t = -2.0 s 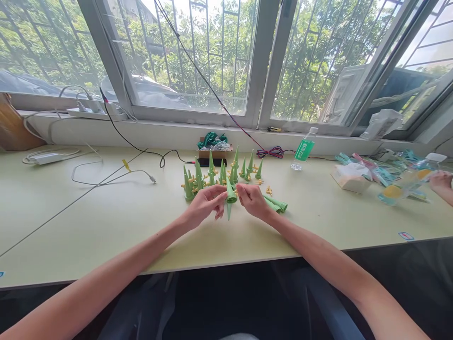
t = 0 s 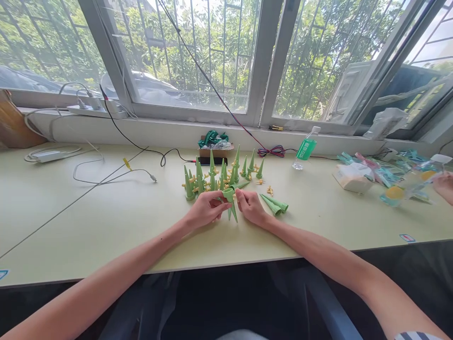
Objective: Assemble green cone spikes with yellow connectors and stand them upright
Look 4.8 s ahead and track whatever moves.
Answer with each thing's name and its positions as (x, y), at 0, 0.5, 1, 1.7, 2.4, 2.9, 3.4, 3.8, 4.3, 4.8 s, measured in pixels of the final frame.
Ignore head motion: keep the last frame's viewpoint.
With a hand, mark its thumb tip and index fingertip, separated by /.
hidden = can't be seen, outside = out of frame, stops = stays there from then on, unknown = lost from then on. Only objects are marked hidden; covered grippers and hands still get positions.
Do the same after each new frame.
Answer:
green cone spike: (231, 201) (230, 202) (238, 199) (235, 198) (241, 190) (239, 197) (240, 201) (243, 192) (238, 201) (239, 197)
left hand: (233, 205)/(230, 207) (231, 210)/(224, 211) (231, 204)/(238, 197) (232, 194)/(229, 207) (237, 194)/(235, 194) (240, 197)/(236, 212) (243, 204)/(236, 205) (237, 189)/(239, 205) (236, 192)/(240, 215) (243, 201)/(236, 203)
right hand: (237, 191)/(242, 207) (238, 193)/(244, 207) (246, 192)/(249, 210) (243, 196)/(247, 209) (250, 185)/(253, 201) (246, 192)/(249, 206) (246, 190)/(252, 209) (251, 186)/(254, 203) (246, 195)/(248, 211) (245, 192)/(252, 208)

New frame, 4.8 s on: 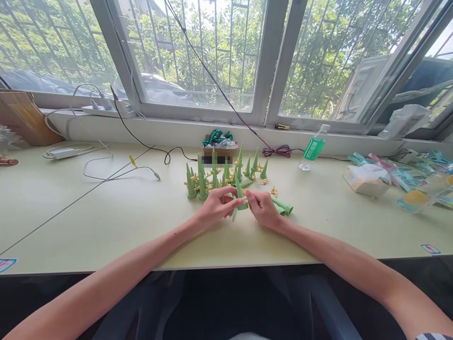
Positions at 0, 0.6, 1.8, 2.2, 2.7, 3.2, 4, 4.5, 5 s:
green cone spike: (241, 196) (243, 189) (243, 201) (243, 201) (240, 201) (239, 202) (238, 206) stops
yellow connector: hidden hidden hidden hidden (245, 197) (245, 197) (243, 204) stops
yellow connector: hidden hidden hidden hidden hidden (265, 181) (263, 178) (249, 188) (251, 184)
left hand: (244, 201)/(237, 203) (243, 195)/(239, 195) (244, 199)/(241, 198) (244, 198)/(242, 195) (244, 197)/(243, 190) (244, 198)/(240, 191) (243, 203)/(239, 198) stops
right hand: (247, 192)/(254, 208) (250, 184)/(255, 202) (247, 189)/(253, 210) (247, 188)/(253, 208) (258, 177)/(263, 189) (269, 182)/(264, 182) (264, 179)/(263, 181) (251, 188)/(251, 191) (253, 184)/(251, 186)

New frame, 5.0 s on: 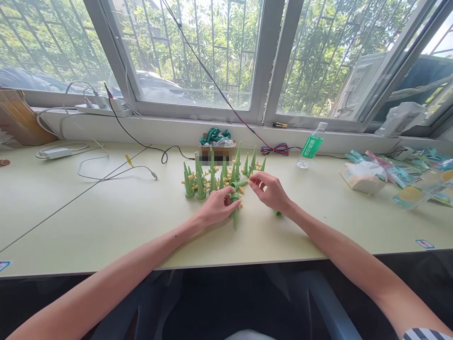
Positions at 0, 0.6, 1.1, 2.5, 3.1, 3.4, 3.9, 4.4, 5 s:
green cone spike: (235, 205) (233, 196) stops
yellow connector: (241, 205) (239, 196) (239, 195) hidden hidden hidden hidden hidden hidden
yellow connector: (249, 182) (246, 185) (246, 184) (241, 189) stops
left hand: (241, 201)/(236, 199) (237, 191)/(232, 188) (236, 189)/(229, 184) (241, 195)/(232, 186) stops
right hand: (251, 183)/(250, 185) (249, 186)/(247, 189) (249, 186)/(247, 189) (245, 190)/(243, 191) (244, 191)/(243, 194) (244, 190)/(244, 197) (244, 191)/(250, 203) (244, 194)/(242, 193) (245, 192)/(242, 193)

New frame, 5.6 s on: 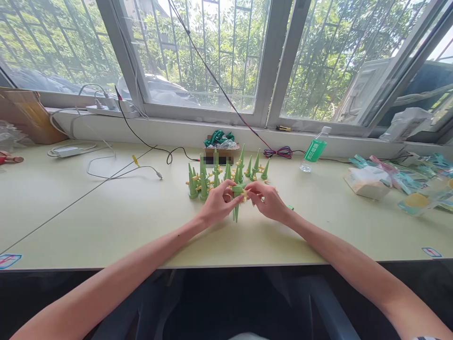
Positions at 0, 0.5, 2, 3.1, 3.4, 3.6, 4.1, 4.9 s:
left hand: (244, 196)/(238, 190) (246, 201)/(239, 191) (244, 199)/(237, 188) (245, 198)/(238, 188) (245, 200)/(238, 188) (245, 200)/(239, 188) (244, 199)/(240, 187) (246, 208)/(247, 205)
right hand: (248, 193)/(246, 193) (248, 192)/(246, 194) (247, 193)/(249, 198) (248, 194)/(250, 198) (249, 194)/(253, 200) (250, 193)/(256, 201) stops

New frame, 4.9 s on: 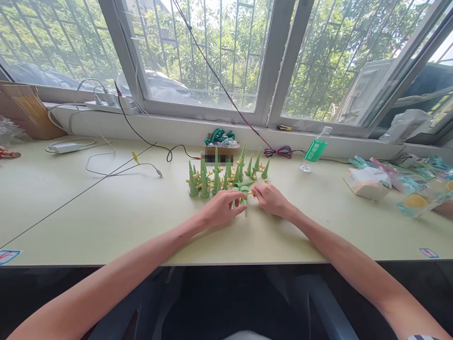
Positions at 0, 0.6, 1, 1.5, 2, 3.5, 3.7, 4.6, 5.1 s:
green cone spike: (245, 195) (241, 204) stops
green cone spike: hidden (276, 208) (276, 208) (273, 209) (250, 207) (245, 198) (245, 200) (235, 188) (234, 186)
yellow connector: hidden hidden hidden hidden hidden (264, 185) (263, 184) (244, 189) (244, 189)
left hand: (246, 207)/(247, 204) (246, 211)/(249, 209) (246, 209)/(250, 205) (245, 206)/(248, 204) (249, 207)/(247, 205) (246, 205)/(236, 209) (246, 204)/(238, 207) (242, 192)/(238, 196) (240, 190)/(239, 193)
right hand: (254, 190)/(257, 199) (260, 182)/(263, 190) (261, 197)/(262, 197) (260, 192)/(260, 192) (252, 190)/(255, 185) (265, 188)/(264, 186) (264, 184)/(263, 186) (248, 190)/(245, 194) (249, 190)/(245, 191)

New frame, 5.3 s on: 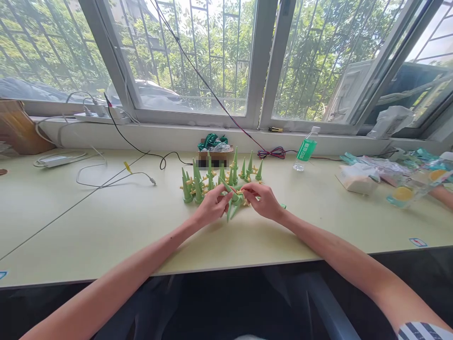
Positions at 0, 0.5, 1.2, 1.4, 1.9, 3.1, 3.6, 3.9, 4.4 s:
right hand: (244, 192)/(241, 195) (243, 194)/(241, 197) (242, 196)/(241, 198) (241, 197)/(241, 200) (241, 194)/(242, 200) (241, 196)/(252, 205) (238, 200)/(238, 197) (238, 200)/(239, 202) (241, 198)/(247, 209)

